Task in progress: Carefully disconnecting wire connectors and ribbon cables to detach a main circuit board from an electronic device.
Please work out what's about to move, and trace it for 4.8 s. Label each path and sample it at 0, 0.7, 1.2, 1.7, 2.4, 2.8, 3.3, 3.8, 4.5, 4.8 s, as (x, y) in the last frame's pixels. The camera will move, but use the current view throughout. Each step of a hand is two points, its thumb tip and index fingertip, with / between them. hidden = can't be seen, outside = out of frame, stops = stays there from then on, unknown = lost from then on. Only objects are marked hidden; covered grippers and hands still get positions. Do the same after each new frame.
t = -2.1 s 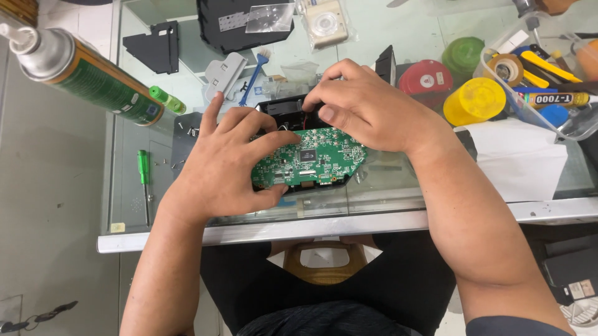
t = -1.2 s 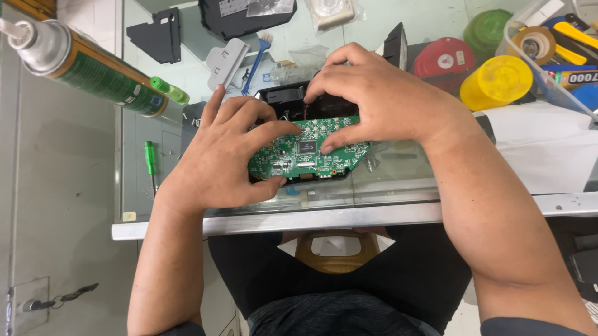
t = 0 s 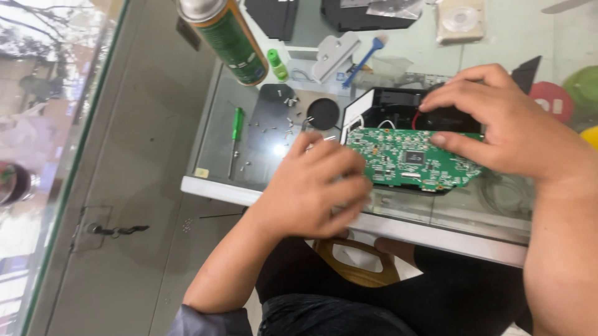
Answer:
green circuit board: (411, 160) (414, 160) (416, 144) (412, 144) (408, 150) (410, 151) (410, 153) (410, 154) (405, 160) (403, 159)
orange ribbon cable: (408, 184) (408, 184) (408, 184) (408, 184) (406, 190) (403, 187) (395, 181) stops
left hand: (369, 193)/(363, 189) (376, 182)/(363, 143) (374, 153)/(355, 130) (412, 194)/(397, 170) (397, 185)/(402, 191) (391, 177)/(400, 184) (369, 184)/(378, 158) (372, 173)/(384, 135) (363, 175)/(381, 143) (362, 176)/(379, 141)
right hand: (436, 141)/(422, 111) (433, 171)/(416, 106) (434, 177)/(416, 124) (429, 173)/(429, 134) (418, 197)/(433, 128) (419, 195)/(429, 129) (421, 193)/(421, 125) (433, 182)/(422, 125) (431, 175)/(417, 125) (435, 182)/(417, 129)

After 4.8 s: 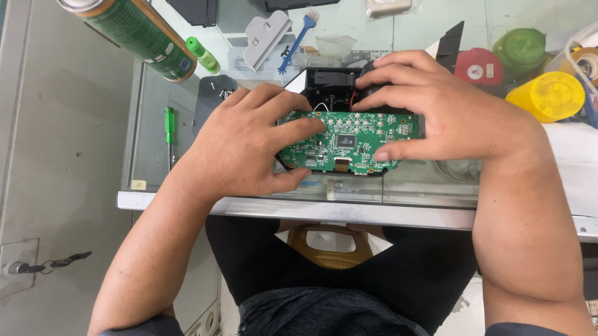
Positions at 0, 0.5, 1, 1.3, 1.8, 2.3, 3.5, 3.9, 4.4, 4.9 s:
green circuit board: (345, 142) (343, 141) (340, 140) (342, 141) (340, 141) (340, 141) (336, 145) (333, 147) (336, 146) (344, 147)
left hand: (305, 165)/(316, 126) (300, 165)/(316, 123) (300, 164)/(314, 124) (300, 168)/(317, 126) (297, 170)/(315, 138) (327, 168)/(335, 136) (286, 169)/(280, 159) (292, 170)/(285, 157) (291, 172)/(290, 155) (257, 165)/(265, 136)
right hand: (378, 161)/(355, 108) (377, 150)/(359, 111) (379, 145)/(364, 117) (380, 149)/(373, 122) (377, 155)/(379, 127) (376, 153)/(386, 130) (379, 152)/(363, 114) (374, 155)/(368, 120) (370, 182)/(377, 157) (385, 189)/(380, 152)

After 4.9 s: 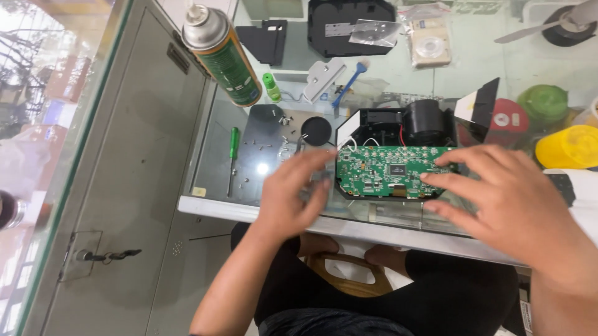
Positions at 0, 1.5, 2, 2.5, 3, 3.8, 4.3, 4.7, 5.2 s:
left hand: (323, 179)/(335, 155) (335, 134)/(343, 133) (351, 133)/(348, 136) (351, 124)/(363, 127) (354, 127)/(366, 131) (362, 130)/(361, 131) (359, 132)/(354, 132) (345, 135)/(357, 136) (343, 143)/(344, 138)
right hand: (433, 212)/(427, 178) (404, 183)/(402, 165) (407, 186)/(400, 168) (404, 182)/(401, 167) stops

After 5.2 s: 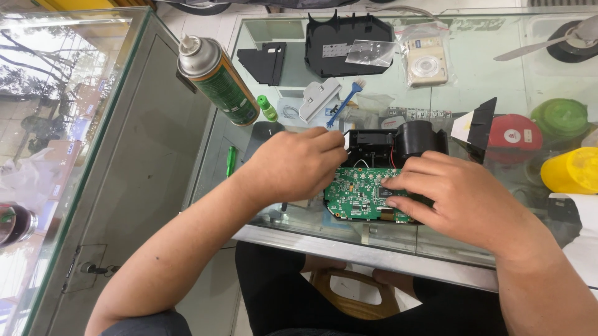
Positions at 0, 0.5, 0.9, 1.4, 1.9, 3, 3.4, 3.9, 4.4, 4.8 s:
silver metal tweezers: hidden hidden (305, 180) (292, 152) (319, 160) (346, 160) (345, 158) (344, 155) (342, 152) (342, 145)
left hand: (330, 165)/(331, 160) (299, 161)/(330, 150) (305, 187)/(301, 180) (296, 157)/(298, 150) (325, 166)/(322, 157) (317, 139)/(322, 156) (343, 135)/(341, 148) (324, 112)/(348, 120) (357, 134)/(371, 133) (363, 139)/(369, 137)
right hand: (392, 202)/(388, 188) (397, 201)/(388, 189) (399, 200)/(389, 189) (396, 200)/(387, 187) (396, 198)/(390, 187) (396, 200)/(388, 188) (395, 200)/(387, 188) (395, 197)/(389, 186) (401, 202)/(389, 186) (407, 205)/(397, 191)

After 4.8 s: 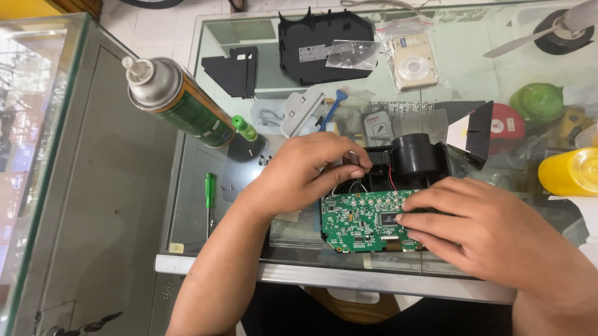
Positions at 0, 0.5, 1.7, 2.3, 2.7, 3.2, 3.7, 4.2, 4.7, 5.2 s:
silver metal tweezers: (336, 177) (334, 144) (343, 238) (353, 237) (357, 244) (361, 244) (358, 246) (353, 251) (385, 273) (381, 257)
orange ribbon cable: (393, 245) (393, 245) (392, 258) (392, 247) (390, 256) (388, 258) (389, 258) stops
left hand: (360, 170)/(367, 167) (335, 141)/(336, 138) (359, 250)/(355, 236) (370, 245)/(366, 235) (371, 249)/(366, 241) (374, 247)/(369, 239) (370, 247)/(368, 243) (369, 248)/(368, 246) (383, 286)/(380, 294) (372, 267)/(375, 260)
right hand: (413, 235)/(401, 220) (430, 224)/(412, 231) (394, 266)/(398, 269) (396, 265)/(419, 261) (398, 273)/(395, 258) (402, 261)/(393, 258) (403, 260)/(392, 259) (404, 262)/(393, 259) stops

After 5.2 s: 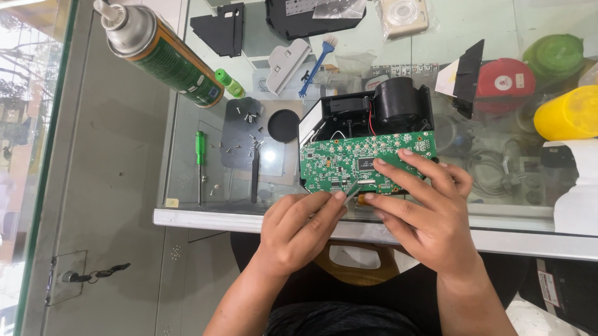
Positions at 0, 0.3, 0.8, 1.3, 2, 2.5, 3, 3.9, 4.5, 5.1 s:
silver metal tweezers: (349, 195) (350, 194) (351, 194) (349, 194) (347, 199) (326, 139) (277, 200) (316, 179) (319, 178) (344, 174)
left hand: (341, 206)/(342, 196) (341, 200)/(340, 200) (340, 203)/(341, 203) (339, 201)/(338, 200) (337, 207)/(337, 198) (308, 168)/(327, 155) (294, 197)/(304, 184) (347, 184)/(338, 180) (349, 188)/(341, 180) (372, 184)/(363, 176)
right hand: (379, 202)/(366, 200) (377, 204)/(366, 200) (378, 203)/(365, 199) (378, 203)/(366, 201) (379, 204)/(365, 200) (389, 185)/(382, 170) (362, 197)/(366, 198) (367, 197)/(379, 184) (367, 197)/(379, 183) (367, 199)/(388, 193)

